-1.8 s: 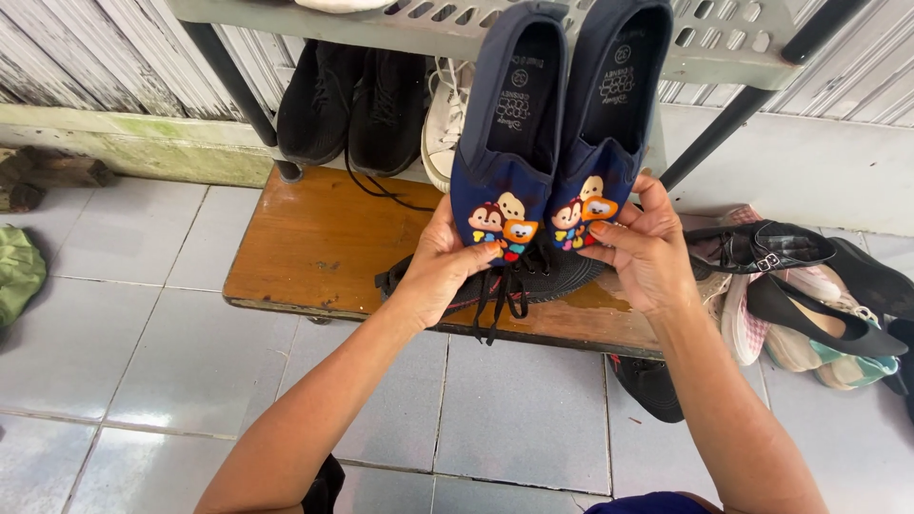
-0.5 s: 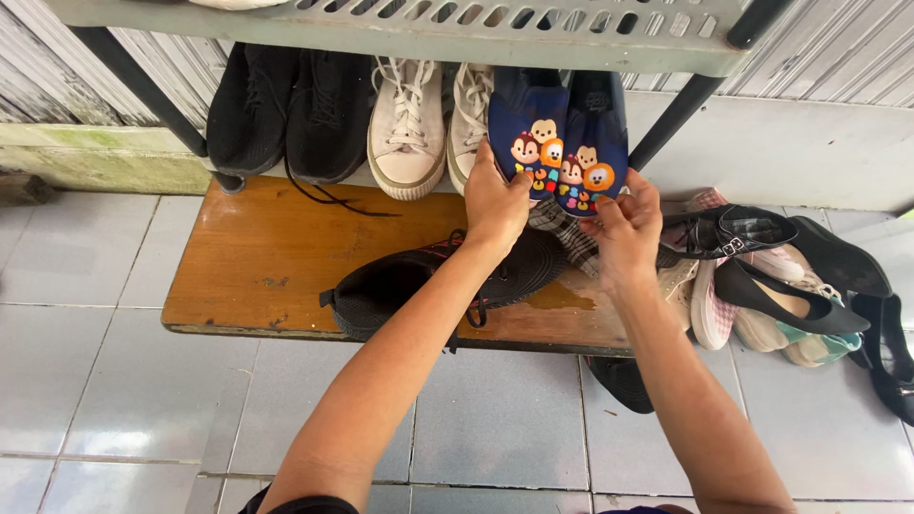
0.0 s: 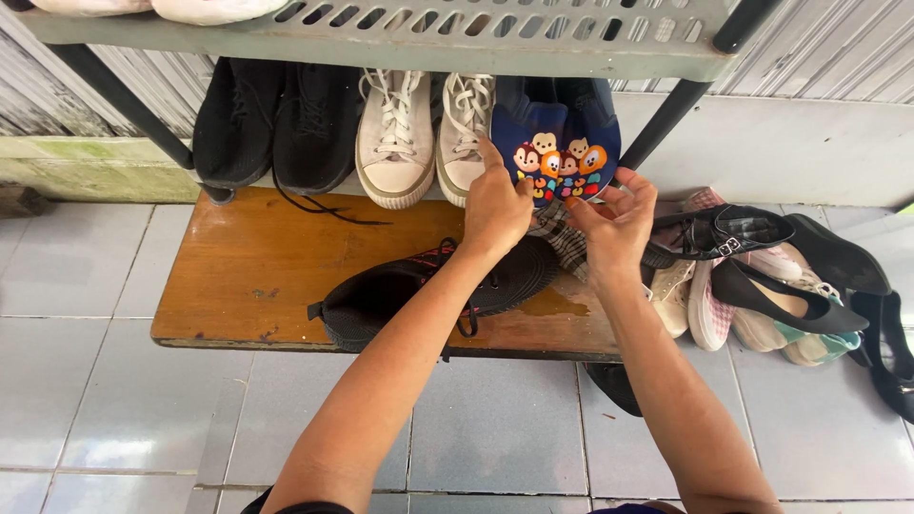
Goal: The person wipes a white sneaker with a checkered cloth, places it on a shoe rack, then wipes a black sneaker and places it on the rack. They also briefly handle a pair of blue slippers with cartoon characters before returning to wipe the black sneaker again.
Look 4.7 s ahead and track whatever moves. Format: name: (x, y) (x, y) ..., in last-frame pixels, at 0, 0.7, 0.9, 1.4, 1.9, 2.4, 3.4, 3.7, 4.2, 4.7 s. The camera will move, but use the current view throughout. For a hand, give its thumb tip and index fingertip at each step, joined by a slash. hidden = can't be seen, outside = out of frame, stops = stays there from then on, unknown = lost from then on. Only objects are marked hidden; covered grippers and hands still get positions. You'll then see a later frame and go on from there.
blue cartoon slipper: (527, 131) (532, 132) (505, 128) (505, 128) (505, 128) (505, 128) (505, 128) (505, 128) (493, 119) (496, 124)
blue cartoon slipper: (590, 134) (595, 128) (584, 122) (584, 122) (584, 122) (584, 122) (584, 122) (584, 122) (571, 123) (570, 127)
white canvas sneaker: (394, 136) (394, 136) (394, 136) (385, 125) (376, 122) (359, 121) (344, 118) stops
white canvas sneaker: (464, 131) (464, 131) (464, 131) (449, 130) (439, 124) (429, 125) (413, 124) stops
left hand: (537, 179)/(510, 154) (529, 196)/(502, 136) (504, 187)/(493, 157) (381, 177)/(342, 175) (376, 166)/(334, 148) (357, 165)/(342, 132) (363, 180)/(320, 138) (388, 170)/(383, 150) (516, 187)/(528, 164) (504, 225)/(512, 198)
right hand: (573, 195)/(619, 175) (584, 188)/(619, 175) (574, 196)/(603, 187) (459, 211)/(448, 186) (448, 180)/(445, 145) (437, 191)/(430, 151) (415, 207)/(401, 168) (518, 171)/(506, 160) (562, 176)/(546, 164) (592, 200)/(572, 196)

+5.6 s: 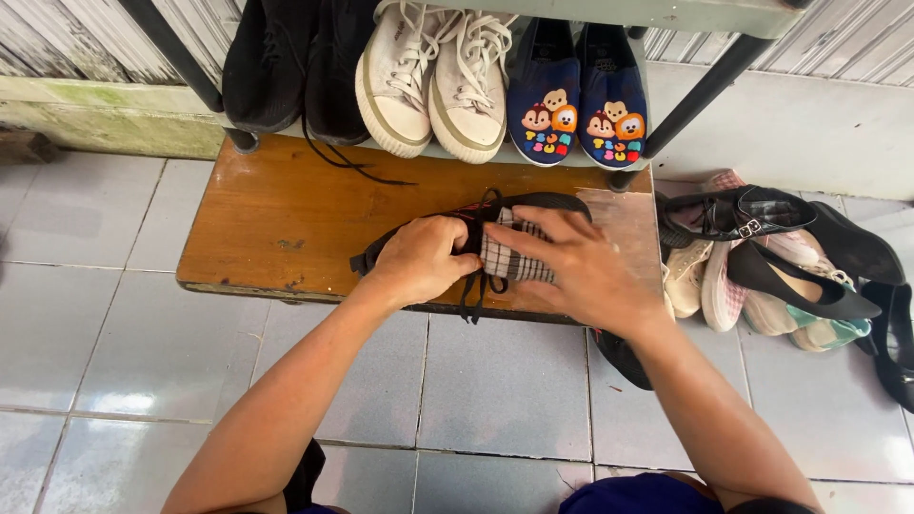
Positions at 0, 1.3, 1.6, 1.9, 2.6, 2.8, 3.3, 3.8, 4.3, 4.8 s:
black sneaker with red markings: (474, 246) (476, 254) (477, 250) (479, 253) (481, 256) (482, 228) (505, 188) (509, 163) (487, 175) (505, 211)
checkered cloth: (518, 247) (599, 203) (550, 234) (522, 227) (561, 250) (646, 163) (569, 173) (545, 209) (652, 144) (659, 138)
left hand: (477, 261)/(463, 256) (455, 267)/(477, 245) (456, 255)/(461, 264) (455, 256)/(460, 265) (478, 263)/(479, 228) (468, 233)/(449, 205) (460, 214)/(435, 191) (445, 204)/(420, 173) (424, 215)/(408, 200) (453, 218)/(428, 211)
right hand: (530, 280)/(488, 230) (620, 219)/(593, 187) (570, 242)/(534, 232) (554, 235)/(513, 226) (586, 256)/(543, 247) (701, 189)/(658, 151) (549, 189)/(561, 172) (541, 221)/(514, 229) (677, 169)/(649, 145) (662, 158)/(687, 126)

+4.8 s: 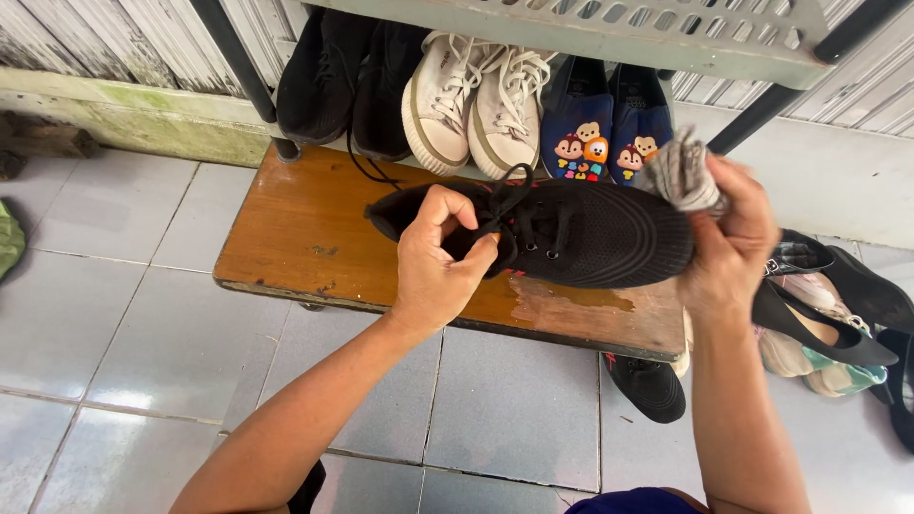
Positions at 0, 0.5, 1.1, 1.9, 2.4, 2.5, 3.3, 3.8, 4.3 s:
black sneaker with red markings: (531, 231) (483, 236) (485, 237) (477, 238) (479, 235) (477, 237) (482, 233) stops
checkered cloth: (683, 174) (596, 232) (617, 226) (533, 216) (524, 224) (547, 224) (572, 234) (590, 245) (547, 243)
left hand: (487, 232)/(466, 224) (481, 258)/(476, 278) (467, 275)/(468, 286) (470, 275)/(457, 292) (473, 276)/(458, 291) (472, 276)/(457, 291) (471, 273)/(488, 244) (485, 259)/(497, 231) (457, 274)/(463, 223)
right hand: (685, 193)/(710, 165) (621, 240)/(585, 232) (661, 234)/(603, 223) (573, 226)/(515, 211) (559, 237)/(503, 223) (592, 239)/(529, 219) (610, 240)/(554, 232) (612, 255)/(572, 254) (578, 252)/(518, 254)

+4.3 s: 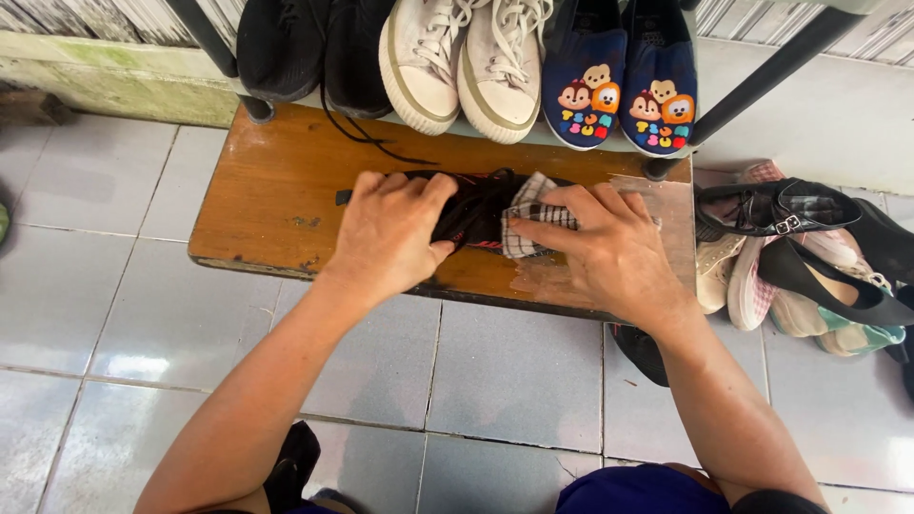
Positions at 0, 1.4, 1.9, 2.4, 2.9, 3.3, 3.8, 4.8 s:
black sneaker with red markings: (471, 211) (476, 228) (476, 231) (476, 229) (475, 221) (487, 248) (476, 242) (452, 258)
checkered cloth: (537, 217) (596, 192) (560, 194) (595, 188) (590, 195) (585, 207) (561, 239) (544, 245)
left hand: (443, 250)/(446, 194) (451, 215)/(405, 220) (448, 216)/(405, 224) (445, 210)/(400, 215) (440, 200)/(449, 193) (477, 236)/(482, 183) (454, 257)/(477, 230) (432, 237)/(454, 198)
right hand: (572, 227)/(505, 232) (639, 185)/(579, 187) (594, 189)/(538, 192) (628, 186)/(579, 181) (638, 198)/(574, 193) (640, 226)/(560, 213) (592, 242)/(539, 247) (577, 251)/(530, 247)

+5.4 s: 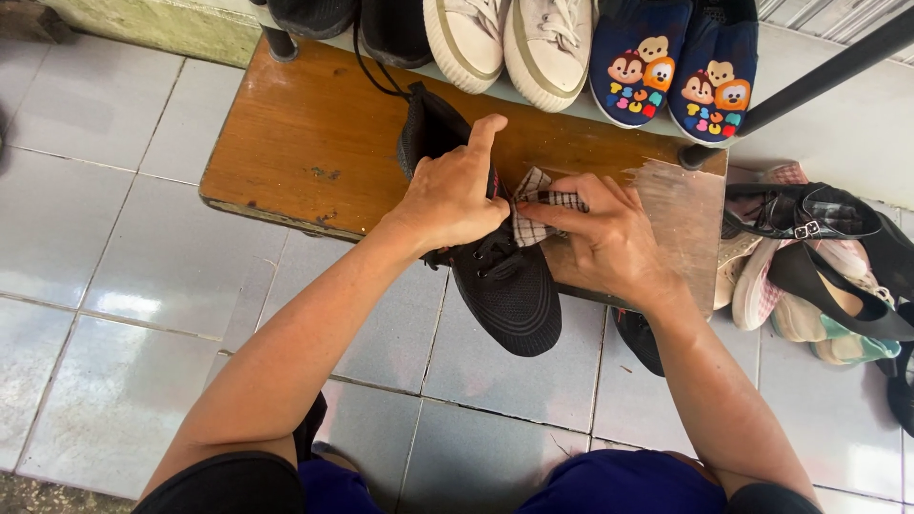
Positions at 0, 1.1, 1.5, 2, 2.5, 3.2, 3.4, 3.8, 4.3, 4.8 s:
black sneaker with red markings: (483, 231) (452, 257) (452, 224) (428, 189) (428, 175) (452, 191) (452, 192) (460, 187) (509, 169) (565, 162)
checkered cloth: (543, 206) (571, 180) (596, 174) (589, 177) (594, 186) (582, 183) (579, 182) (578, 179) (640, 152) (627, 149)
left hand: (499, 204)/(500, 124) (469, 228)/(521, 128) (457, 217)/(518, 182) (488, 216)/(513, 186) (508, 213)/(531, 190) (473, 166)/(483, 141) (428, 135)/(407, 95) (410, 124)/(350, 72) (444, 32)/(421, 4) (557, 136)/(556, 70)
right hand: (573, 216)/(520, 216) (609, 188)/(549, 186) (640, 192)/(574, 177) (628, 192)/(572, 175) (626, 198)/(583, 186) (613, 197)/(566, 181) (619, 203)/(565, 183) (611, 195)/(558, 185) (685, 167)/(647, 138) (633, 180)/(642, 131)

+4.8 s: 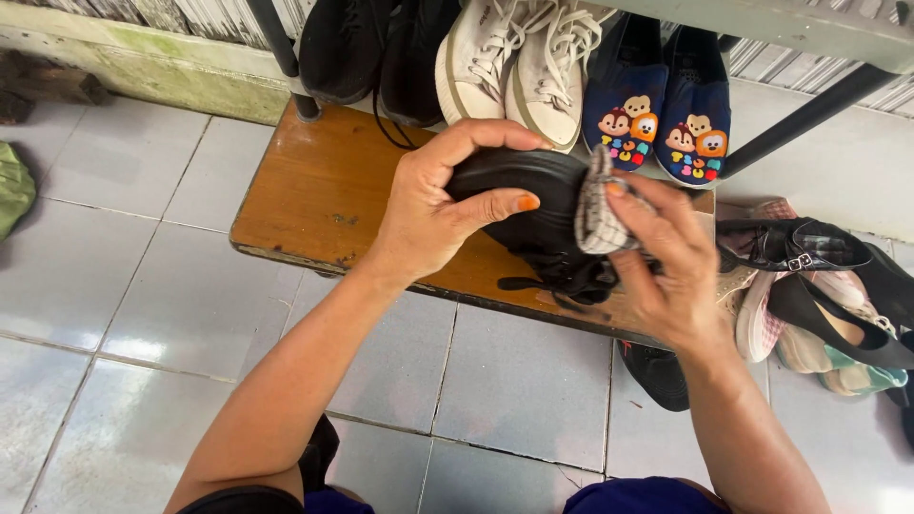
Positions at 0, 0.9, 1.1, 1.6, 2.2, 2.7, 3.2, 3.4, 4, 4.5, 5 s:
black sneaker with red markings: (546, 221) (510, 215) (506, 213) (518, 214) (559, 224) (570, 227) (580, 228) stops
checkered cloth: (603, 206) (580, 215) (605, 233) (596, 226) (632, 233) (644, 230) (660, 231) (681, 230) (681, 221) (659, 234) (673, 228)
left hand: (538, 200)/(534, 147) (483, 186)/(487, 138) (482, 187)/(490, 141) (487, 196)/(505, 146) (525, 205)/(527, 159) (534, 212)/(540, 166) (544, 209)/(545, 168) (537, 199)/(537, 164) (540, 195)/(541, 167) (544, 198)/(543, 171) (530, 192)/(536, 171)
right hand: (611, 231)/(613, 192) (616, 240)/(591, 198) (634, 254)/(591, 221) (621, 249)/(585, 218) (668, 247)/(621, 222) (678, 247)/(634, 222) (694, 248)/(647, 222) (717, 249)/(670, 219) (716, 241)/(671, 215) (691, 250)/(637, 222) (716, 251)/(665, 215)

